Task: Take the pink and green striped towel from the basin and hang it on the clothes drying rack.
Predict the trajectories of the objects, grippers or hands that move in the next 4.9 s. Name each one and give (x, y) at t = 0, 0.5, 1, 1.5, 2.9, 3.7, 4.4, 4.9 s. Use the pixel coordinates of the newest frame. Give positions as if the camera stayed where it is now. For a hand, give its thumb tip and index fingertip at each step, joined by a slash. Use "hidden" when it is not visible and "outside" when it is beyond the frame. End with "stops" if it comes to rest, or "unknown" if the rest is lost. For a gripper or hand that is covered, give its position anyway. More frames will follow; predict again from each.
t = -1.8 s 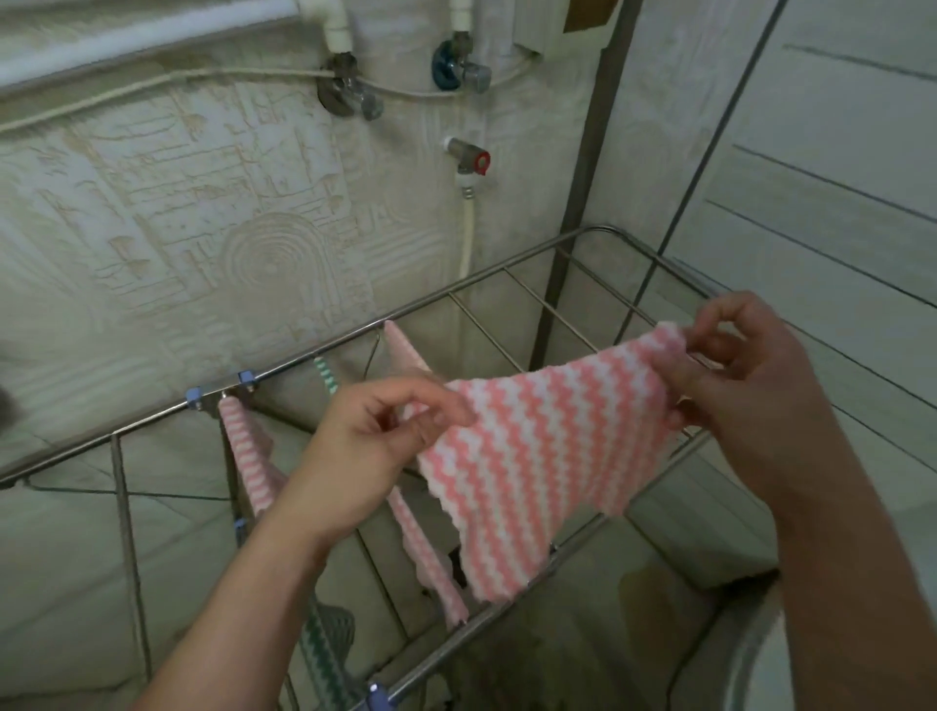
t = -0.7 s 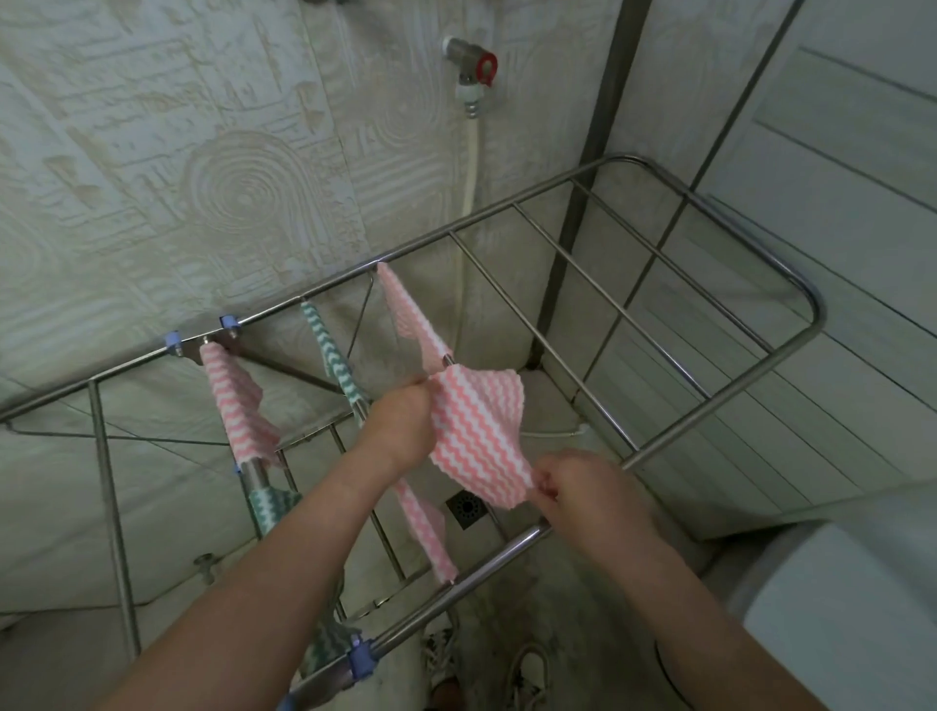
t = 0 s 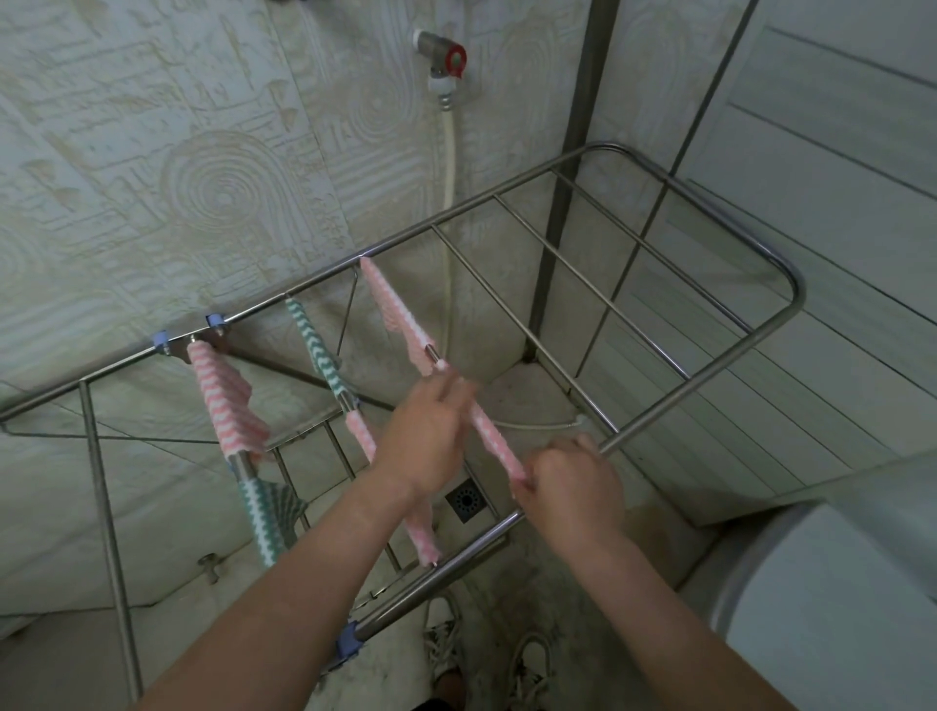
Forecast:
pink and white striped towel: (490, 435) (495, 440) (456, 401) (482, 441) stops
left hand: (457, 423)/(471, 381) (524, 459)/(483, 391) (505, 455)/(512, 445) (687, 708)/outside outside outside outside outside
right hand: (511, 465)/(530, 467) (514, 472)/(525, 479) (575, 487)/(571, 468) outside outside outside unknown

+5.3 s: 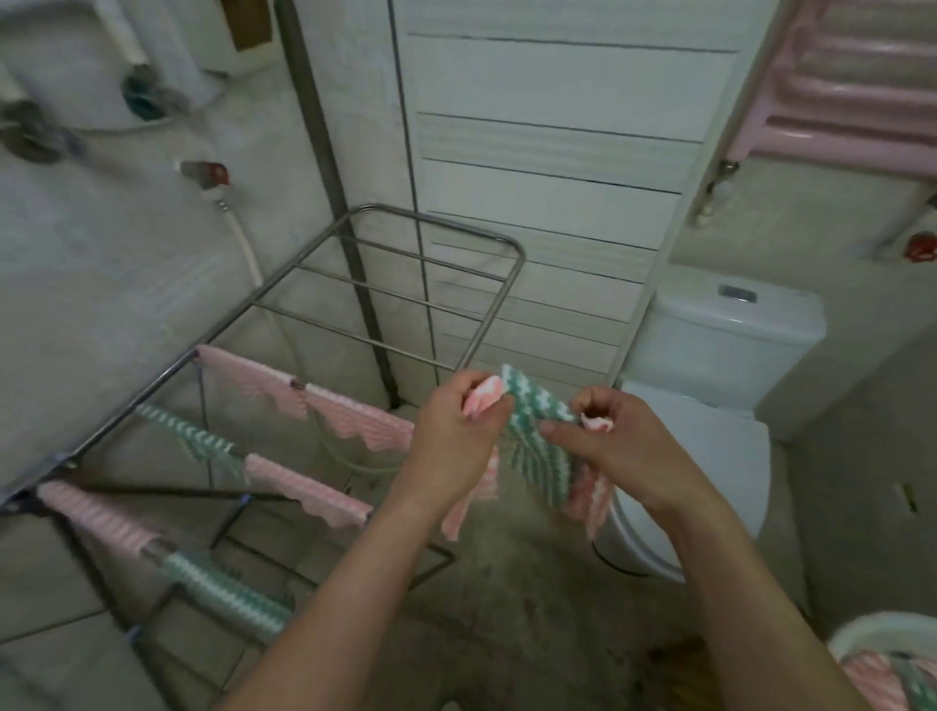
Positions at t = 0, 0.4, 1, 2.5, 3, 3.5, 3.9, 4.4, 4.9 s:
green and white striped towel: (539, 437) (455, 446) (416, 420) (426, 393) (400, 397) (386, 409) (390, 410) (394, 407) (405, 402)
pink and white striped towel: (476, 491) (372, 487) (351, 440) (324, 388) (345, 389) (347, 386) (347, 389) (349, 391) (348, 330)
pink and white striped towel: (591, 491) (469, 451) (480, 381) (469, 318) (455, 338) (447, 340) (453, 327) (449, 325) (438, 339)
left hand: (511, 394)/(510, 399) (430, 398)/(427, 392) (392, 360)/(391, 359) (356, 323)/(346, 337) (344, 343)/(341, 355) (334, 338)/(337, 349) (335, 345)/(337, 357) (336, 348)/(332, 350) (356, 323)/(356, 342)
right hand: (539, 422)/(564, 426) (430, 408)/(420, 402) (422, 326)/(441, 320) (399, 281)/(408, 299) (386, 314)/(397, 324) (413, 361)/(422, 332) (418, 350)/(431, 326) (400, 348)/(418, 323) (398, 350)/(418, 332)

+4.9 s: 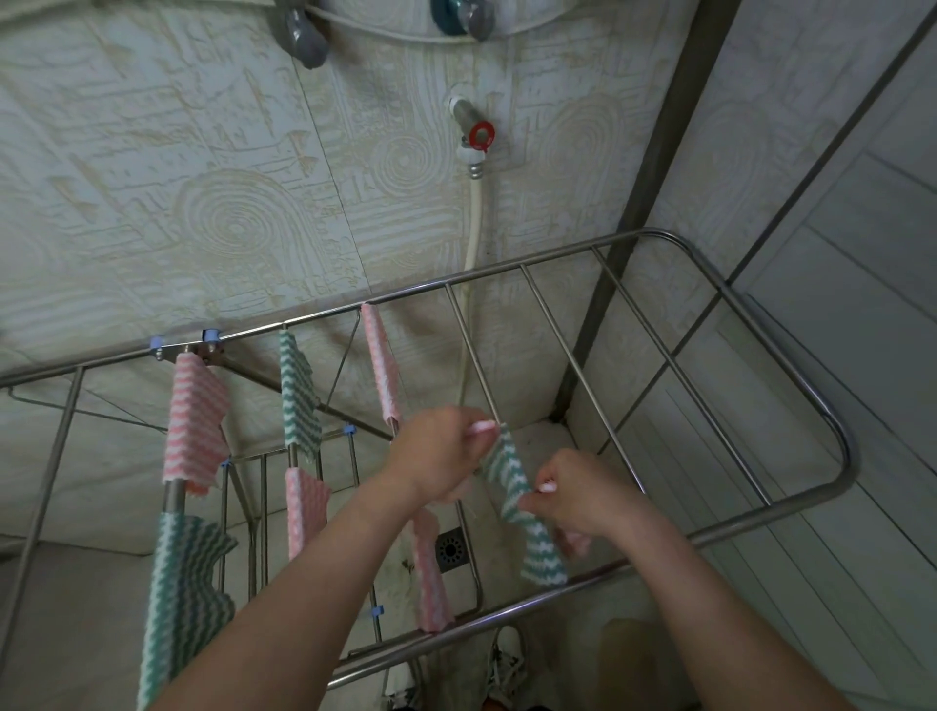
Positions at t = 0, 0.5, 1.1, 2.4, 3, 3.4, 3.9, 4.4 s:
green and white striped towel: (518, 495) (522, 514) stops
pink and white striped towel: (477, 430) (457, 439) (514, 373) (474, 354) (453, 344) (458, 313) (454, 299) (454, 299)
pink and white striped towel: (574, 540) (552, 480) (618, 425) (539, 361) (503, 384) (501, 378) (511, 347) (514, 350)
left hand: (495, 425)/(480, 444) (480, 339)/(491, 344) (432, 333)/(473, 317) (428, 367)/(420, 304) (426, 348)/(406, 301) (473, 361)/(472, 318) (497, 349)/(501, 322) (486, 321)/(499, 321)
right hand: (517, 496)/(554, 509) (508, 393)/(481, 367) (567, 326)/(591, 334) (515, 304)/(513, 303) (456, 338)/(477, 343) (468, 337)/(474, 351) (484, 325)/(481, 323) (554, 286)/(534, 281)

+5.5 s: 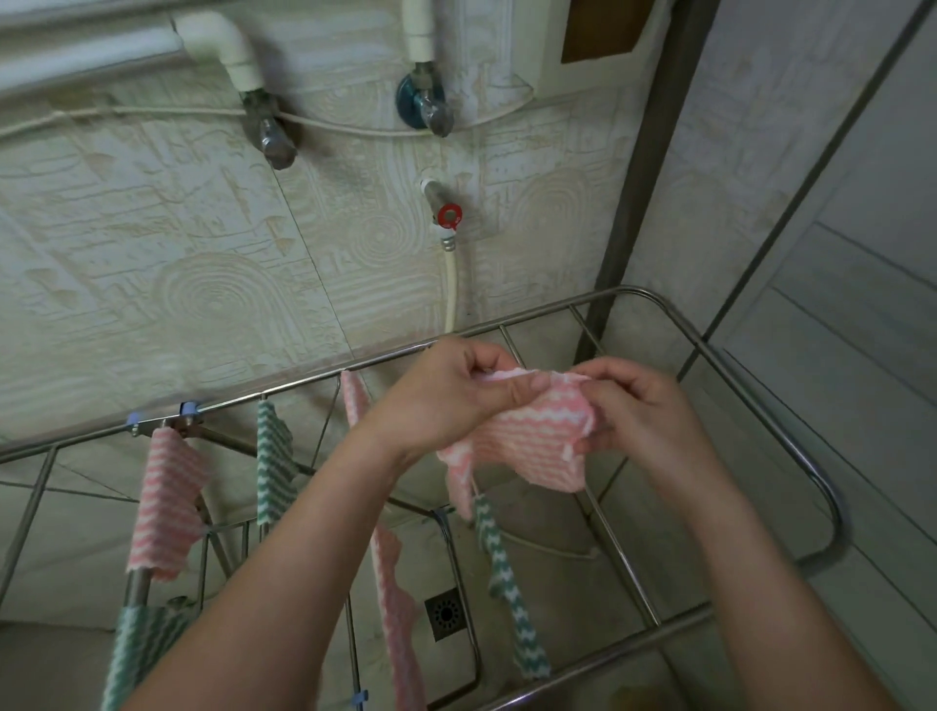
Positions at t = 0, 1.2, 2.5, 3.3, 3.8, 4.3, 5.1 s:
pink and white striped towel: (530, 428) (586, 525) (597, 523) (614, 553) (603, 535) stops
left hand: (548, 382)/(530, 397) (548, 479)/(549, 466) (565, 476)/(576, 447) (644, 561)/(615, 519) (619, 579)/(608, 537) (582, 695)/(580, 692) unknown
right hand: (578, 385)/(559, 388) (618, 456)/(623, 452) (629, 592)/(656, 611) (642, 611)/(661, 638) (641, 620)/(658, 602) outside unknown

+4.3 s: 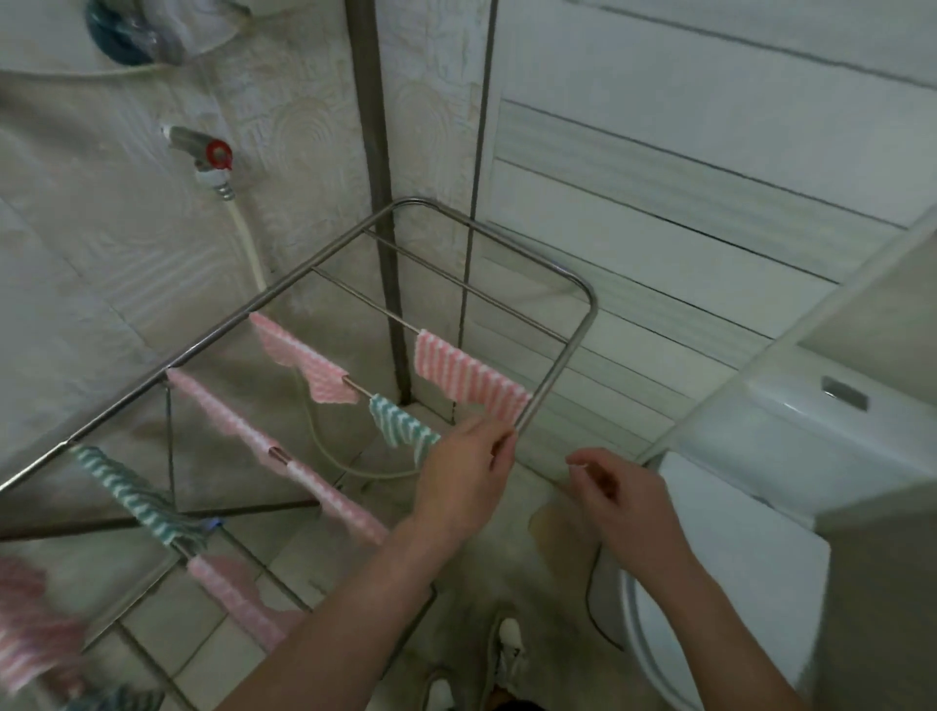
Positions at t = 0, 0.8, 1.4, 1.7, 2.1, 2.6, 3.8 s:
left hand: (513, 436)/(510, 442) outside outside outside outside outside outside
right hand: (571, 468)/(561, 462) outside outside outside outside outside outside

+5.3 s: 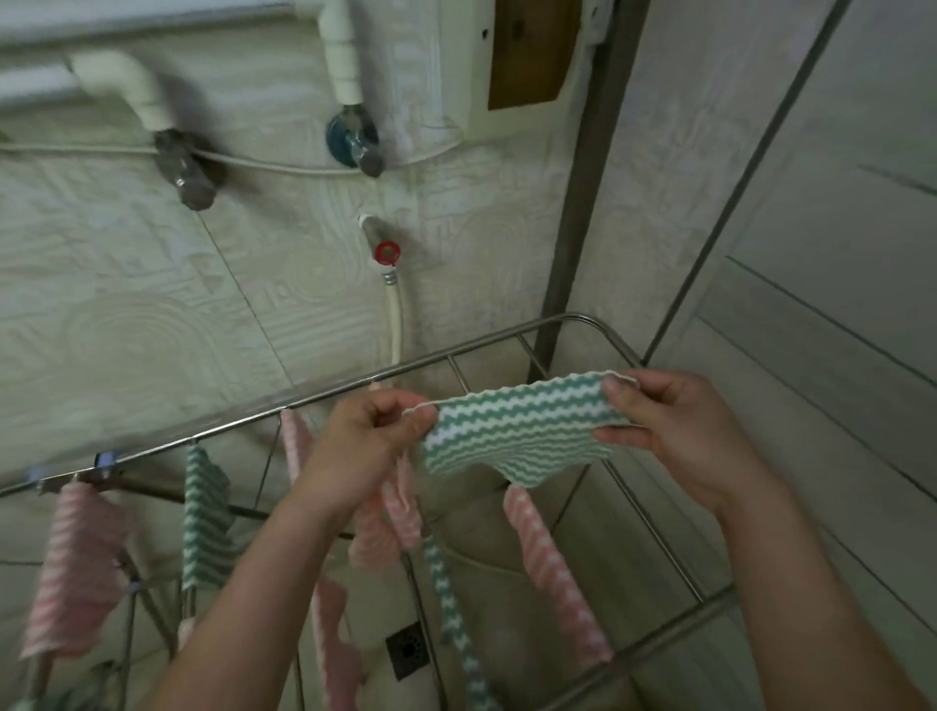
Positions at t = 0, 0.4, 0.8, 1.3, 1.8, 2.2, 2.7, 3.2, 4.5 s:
green and white striped towel: (523, 430) (489, 434) (472, 412) (471, 412) (459, 382) stops
pink and white striped towel: (388, 516) (398, 480) (403, 468) (407, 470) (376, 449) (382, 437) (386, 432) (463, 437) (642, 492)
left hand: (433, 410)/(439, 415) (422, 390)/(424, 400) (407, 378)/(409, 389) (416, 372)/(404, 367) (466, 415)/(454, 394) (397, 356)/(402, 365) (374, 429)/(376, 429) (412, 402)/(428, 430) (565, 464)/(611, 461)
right hand: (603, 382)/(587, 385) (525, 365)/(520, 380) (502, 347)/(514, 365) (481, 364)/(490, 363) (464, 396)/(469, 389) (380, 427)/(367, 401) (428, 358)/(411, 375) (548, 366)/(518, 392) (698, 442)/(693, 437)

